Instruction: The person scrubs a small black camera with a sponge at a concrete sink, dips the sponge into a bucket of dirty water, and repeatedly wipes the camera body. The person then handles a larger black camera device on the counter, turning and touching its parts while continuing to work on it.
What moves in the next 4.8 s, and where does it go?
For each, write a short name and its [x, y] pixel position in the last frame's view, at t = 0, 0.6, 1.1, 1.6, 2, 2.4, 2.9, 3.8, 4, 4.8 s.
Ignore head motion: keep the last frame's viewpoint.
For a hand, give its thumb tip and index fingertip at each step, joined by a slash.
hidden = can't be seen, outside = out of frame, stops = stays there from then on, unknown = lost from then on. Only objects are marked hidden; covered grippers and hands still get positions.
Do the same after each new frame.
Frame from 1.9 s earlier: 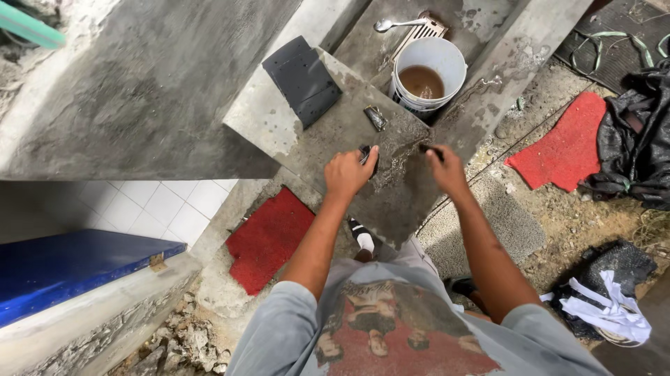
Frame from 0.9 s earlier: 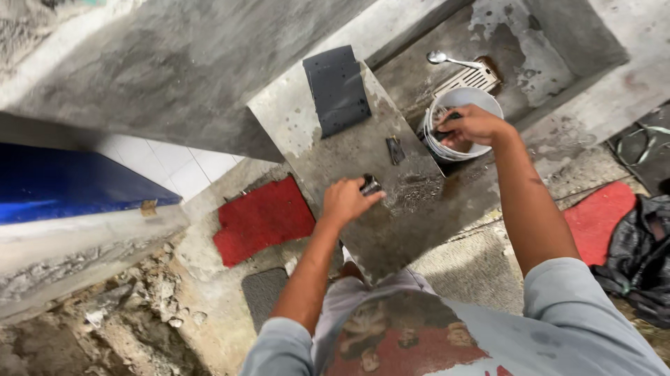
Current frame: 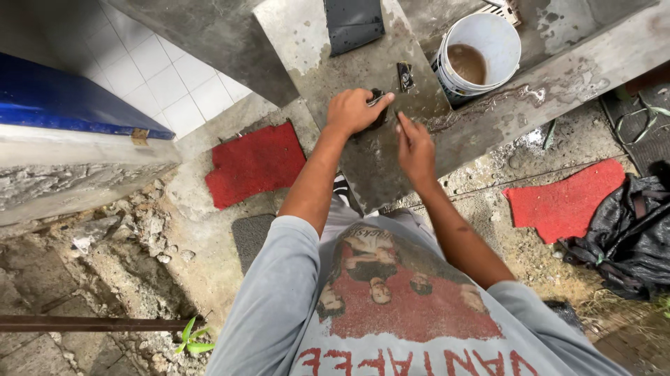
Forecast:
black metal camera-like device: [376, 108] [389, 97] [390, 88] [384, 93] [385, 94] [383, 93] [386, 92] [384, 88] [384, 84] [387, 89]
left hand: [392, 96]/[369, 106] [404, 82]/[381, 96] [407, 78]/[380, 89] [401, 81]/[371, 95] [398, 81]/[370, 95] [397, 77]/[371, 90] [403, 80]/[376, 87] [400, 75]/[370, 86] [400, 76]/[370, 86] [403, 75]/[375, 85]
right hand: [397, 132]/[397, 113] [386, 139]/[380, 109] [390, 131]/[380, 98] [379, 131]/[373, 104] [376, 131]/[369, 105] [385, 134]/[375, 100] [384, 125]/[374, 99] [381, 119]/[374, 97] [379, 112]/[373, 102] [381, 120]/[375, 95]

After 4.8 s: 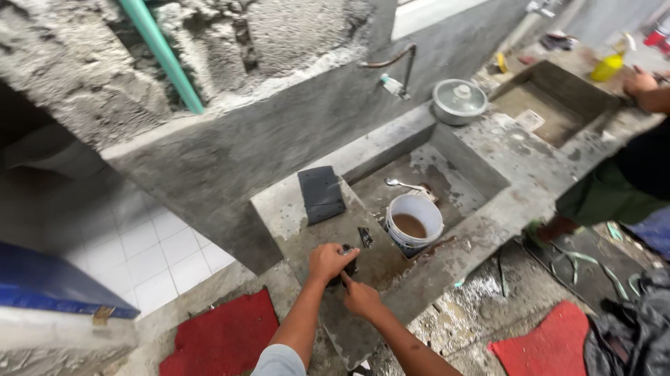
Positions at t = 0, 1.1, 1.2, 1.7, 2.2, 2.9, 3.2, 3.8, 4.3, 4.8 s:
small black scrubbing pad: hidden hidden hidden hidden hidden [350, 301] [355, 288] hidden hidden hidden
right hand: [347, 287]/[339, 267] [353, 314]/[344, 280] [353, 311]/[342, 280] [354, 309]/[345, 279] [354, 310]/[344, 279] [351, 307]/[346, 297] [356, 295]/[355, 284] [345, 299]/[342, 282] [349, 307]/[346, 278] [350, 306]/[346, 276]

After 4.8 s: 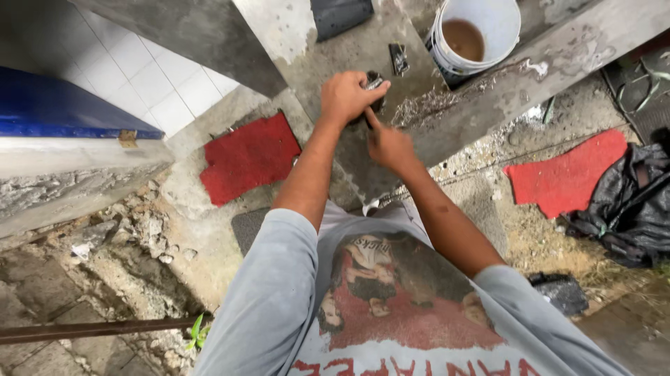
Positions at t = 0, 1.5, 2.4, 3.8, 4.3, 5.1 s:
small black scrubbing pad: hidden [431, 119] [459, 70] [471, 21] [468, 37] [431, 42]
left hand: [388, 86]/[357, 94] [392, 91]/[363, 96] [379, 102]/[363, 99] [392, 99]/[366, 98] [385, 104]/[366, 105] [388, 74]/[368, 93]
right hand: [371, 139]/[367, 104] [431, 127]/[432, 112] [438, 70]/[440, 70] [465, 23]/[462, 15] [465, 39]/[453, 35] [431, 42]/[418, 44]

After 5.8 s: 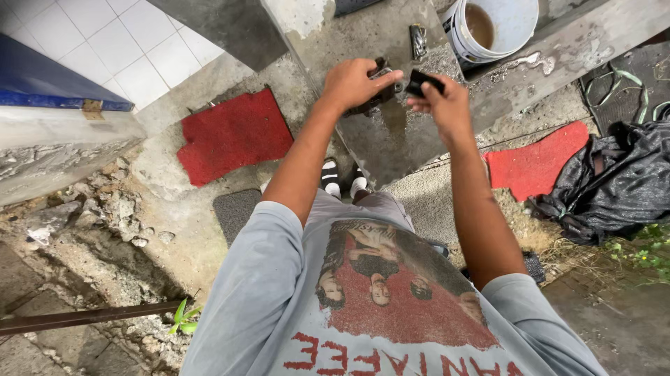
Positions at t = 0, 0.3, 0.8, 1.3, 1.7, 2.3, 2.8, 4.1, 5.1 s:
black metal camera-like device: [377, 87] [373, 88] [394, 73] [395, 83] [394, 78] [394, 77] [397, 75] [397, 71] [399, 69]
small black scrubbing pad: [424, 84] [416, 102] [391, 101] [379, 107] [378, 107] [377, 107] [386, 108] [380, 101] [382, 100]
left hand: [399, 76]/[371, 87] [386, 74]/[362, 82] [413, 73]/[387, 77] [412, 82]/[386, 79] [412, 79]/[385, 77] [412, 76]/[384, 77] [413, 73]/[386, 76] [415, 68]/[388, 70] [415, 66]/[390, 65]
right hand: [426, 83]/[420, 76] [406, 108]/[413, 104] [393, 113]/[396, 97] [372, 121]/[376, 99] [370, 114]/[371, 107] [373, 106]/[366, 112] [378, 104]/[371, 108] [374, 99]/[367, 103] [377, 96]/[370, 100]

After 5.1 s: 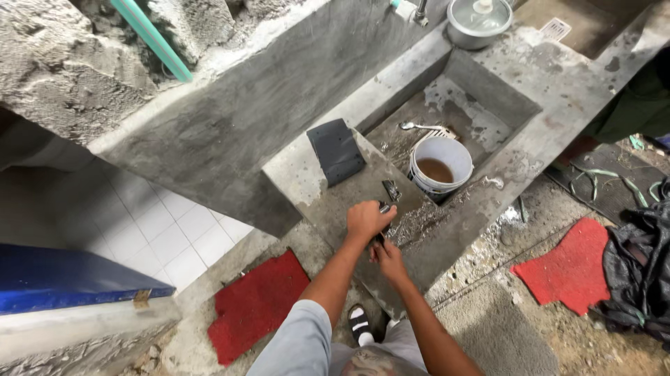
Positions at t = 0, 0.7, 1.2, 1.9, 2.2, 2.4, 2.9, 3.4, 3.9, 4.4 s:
black metal camera-like device: [384, 214] [383, 213] [382, 214] [387, 237] [388, 240] [380, 251] [372, 229] [377, 232] stops
small black scrubbing pad: [378, 239] [378, 240] [379, 236] hidden hidden hidden [416, 256] [445, 231] [430, 213] [415, 196]
left hand: [395, 209]/[377, 213] [394, 209]/[376, 214] [396, 206]/[376, 214] [380, 261]/[363, 235] [380, 259]/[369, 243] [367, 274]/[357, 267] [356, 229]/[350, 230] [370, 228]/[350, 228] [372, 239]/[352, 238] [358, 223]/[351, 231]
right hand: [373, 237]/[369, 241] [373, 239]/[365, 236] [371, 235]/[366, 244] [411, 236]/[393, 246] [414, 240]/[396, 248] [399, 248]/[389, 260] [416, 253]/[410, 258] [440, 235]/[437, 235] [432, 175]/[434, 174] [411, 201]/[410, 201]

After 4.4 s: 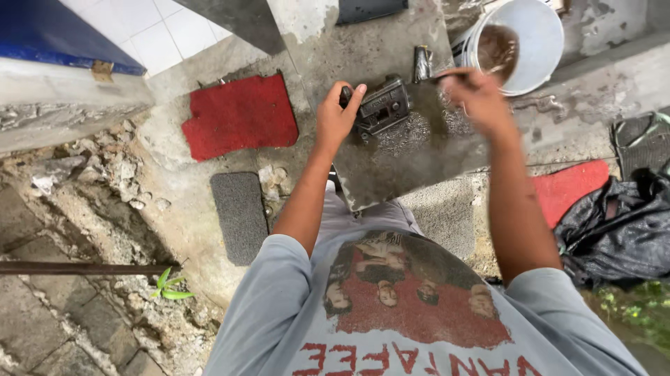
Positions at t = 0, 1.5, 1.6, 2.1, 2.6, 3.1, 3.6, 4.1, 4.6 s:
small black scrubbing pad: [452, 77] hidden hidden hidden hidden [513, 124] [494, 102] [475, 81] hidden
left hand: [362, 86]/[350, 92] [392, 108]/[361, 71] [390, 110]/[362, 83] [391, 111]/[364, 81] [390, 113]/[363, 82] [382, 97]/[363, 74] [382, 100]/[361, 90] [389, 98]/[366, 87] [389, 109]/[365, 80]
right hand: [444, 84]/[442, 81] [385, 148]/[389, 112] [384, 151]/[389, 115] [383, 146]/[389, 117] [394, 146]/[394, 127] [521, 120]/[508, 125] [490, 69]/[496, 64] [475, 83]/[471, 76] [368, 134]/[379, 116]

